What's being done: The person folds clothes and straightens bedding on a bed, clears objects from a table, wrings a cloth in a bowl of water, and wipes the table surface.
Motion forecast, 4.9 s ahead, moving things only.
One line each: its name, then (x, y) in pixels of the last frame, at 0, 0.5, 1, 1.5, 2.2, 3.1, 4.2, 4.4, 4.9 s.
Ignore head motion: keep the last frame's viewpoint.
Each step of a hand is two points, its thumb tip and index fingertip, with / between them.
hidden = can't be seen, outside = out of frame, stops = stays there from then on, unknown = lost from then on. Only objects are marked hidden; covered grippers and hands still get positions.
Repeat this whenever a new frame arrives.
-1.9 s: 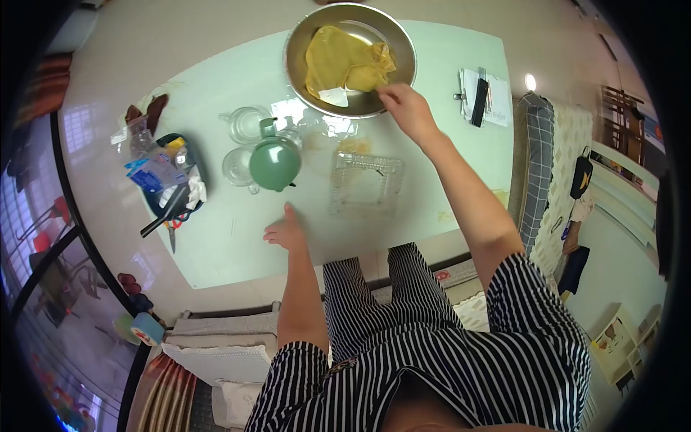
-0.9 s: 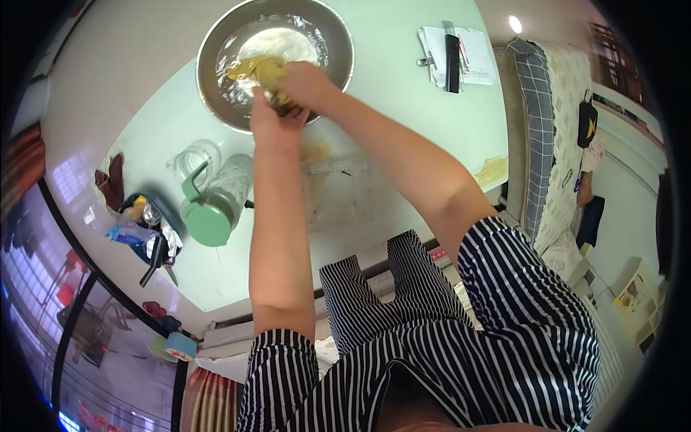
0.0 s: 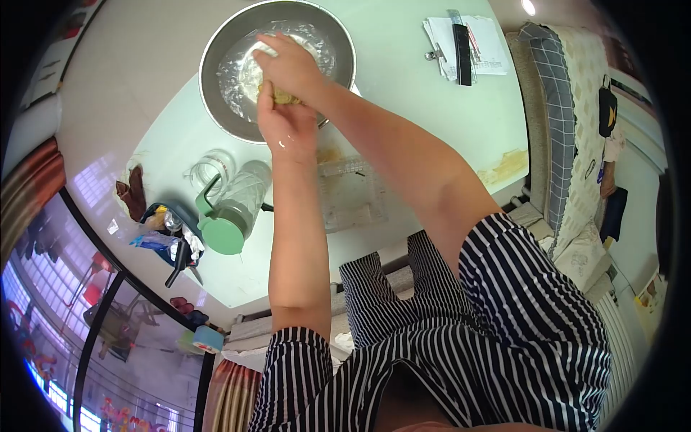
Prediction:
yellow cloth: (278, 94) (266, 95) (293, 84) (283, 86) (268, 88) (414, 288) (527, 238) (562, 214) (526, 144)
left hand: (258, 85)/(275, 66) (249, 79)/(256, 61) (262, 46)/(285, 62) (265, 52)/(279, 73) (215, 92)/(242, 73) (343, 278)/(356, 242) (514, 251)/(517, 224) (504, 212)/(492, 191) (439, 173)/(416, 179)
right hand: (255, 49)/(259, 34) (265, 69)/(267, 65) (272, 39)/(258, 65) (274, 71)/(262, 82) (262, 90)/(256, 77) (446, 246)/(432, 252) (522, 217)/(514, 212) (560, 200)/(552, 192) (503, 144)/(513, 127)

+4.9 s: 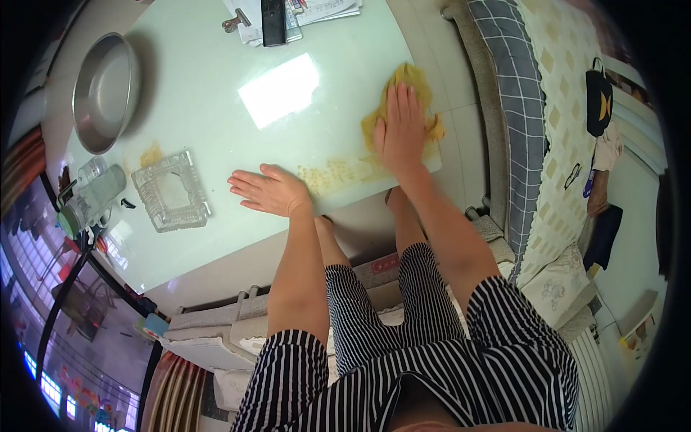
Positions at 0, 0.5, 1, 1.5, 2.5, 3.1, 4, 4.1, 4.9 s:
yellow cloth: (403, 108) (360, 147) (307, 120) (270, 109) (193, 50) (360, 140) (316, 122) (324, 90) (374, 49)
right hand: (381, 118)/(392, 88) (361, 185)/(348, 161) (307, 163)/(290, 140) (273, 147)/(256, 120) (161, 72)/(155, 43) (340, 166)/(321, 138) (305, 150)/(289, 122) (310, 117)/(300, 87) (346, 54)/(361, 24)

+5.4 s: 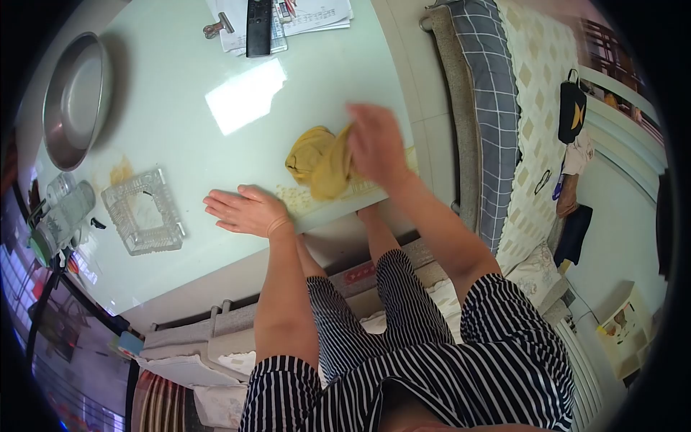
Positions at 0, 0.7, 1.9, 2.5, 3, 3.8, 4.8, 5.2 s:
yellow cloth: (322, 161) (332, 128) (339, 96) (328, 176) (256, 124) (311, 120) stops
clipped paper stack with remote, ruler and pens: (276, 21) (276, 21) (276, 21) (276, 21) (276, 21) (276, 21) (274, 2) outside
right hand: (354, 132)/(350, 108) (354, 83)/(347, 54) (320, 127)/(314, 104) (326, 211)/(311, 193) (247, 162)/(226, 147) (279, 159)/(255, 141) (294, 131)/(286, 100) (297, 129)/(289, 100)

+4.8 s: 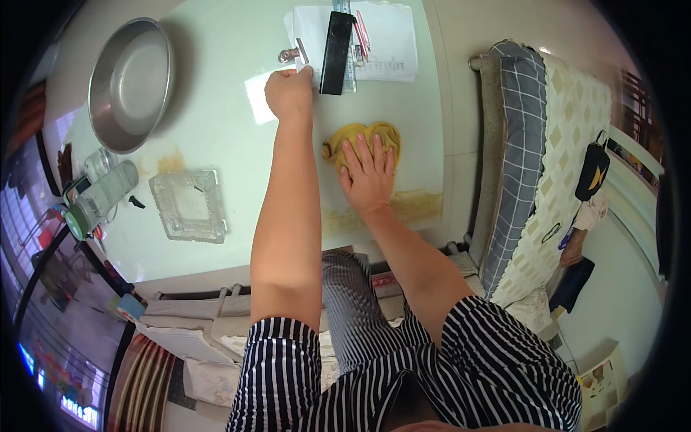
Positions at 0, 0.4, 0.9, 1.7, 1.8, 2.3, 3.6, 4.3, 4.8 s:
yellow cloth: (363, 146) (363, 146) (363, 146) (363, 146) (363, 146) (363, 146) (370, 19) (395, 48) (392, 16)
clipped paper stack with remote, ruler and pens: (350, 45) (345, 43) (341, 46) (348, 46) (348, 45) (357, 32) (269, 150) (282, 146) (268, 152)
left hand: (308, 68)/(298, 77) (305, 70)/(307, 72) (302, 76)/(305, 73) (307, 73)/(304, 70) (309, 73)/(306, 71) (377, 52)/(333, 59) (264, 164)/(254, 168) (282, 160)/(266, 162) (268, 164)/(258, 168)
right hand: (346, 168)/(345, 141) (349, 167)/(347, 141) (348, 167)/(346, 143) (386, 63)/(399, 58) (382, 64)/(393, 57) (379, 80)/(377, 54) outside (376, 45)/(387, 36) (378, 22)/(381, 3)

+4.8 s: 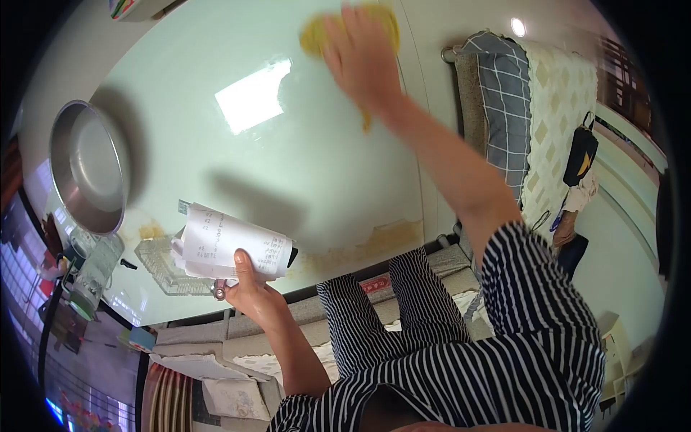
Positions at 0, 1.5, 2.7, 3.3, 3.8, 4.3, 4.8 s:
yellow cloth: (349, 32) (343, 145) (347, 41) (187, 119) (304, 182) (293, 210) (284, 235)
clipped paper stack with remote, ruler and pens: (234, 246) (228, 250) (222, 263) (218, 266) (227, 266) (223, 277) (220, 287)
left hand: (238, 253)/(231, 247) (230, 260)/(223, 255) (220, 273)/(218, 264) (218, 276)/(216, 267) (225, 278)/(221, 268) unknown
right hand: (330, 53)/(331, 28) (340, 166)/(323, 145) (335, 59)/(323, 30) (188, 149)/(167, 133) (307, 207)/(286, 196) unknown

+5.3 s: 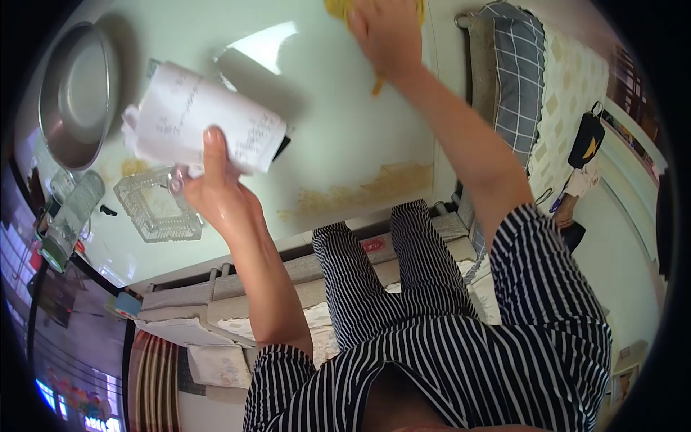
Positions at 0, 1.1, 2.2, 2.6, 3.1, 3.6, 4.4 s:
yellow cloth: (373, 11) (397, 155) (267, 125) (410, 177) (276, 201) (225, 132) (244, 175)
clipped paper stack with remote, ruler and pens: (205, 121) (298, 11) hidden hidden (347, 25) stops
left hand: (214, 130)/(197, 128) (315, 14)/(265, 24) (249, 163)/(238, 140) (251, 164)/(239, 142) (169, 260)/(160, 248) (128, 235)/(118, 236) (126, 236)/(118, 236)
right hand: (357, 17)/outside (384, 170)/(376, 152) (256, 149)/(250, 126) (386, 177)/(399, 160) (262, 203)/(273, 185) (211, 132)/(218, 109) (237, 189)/(230, 170)

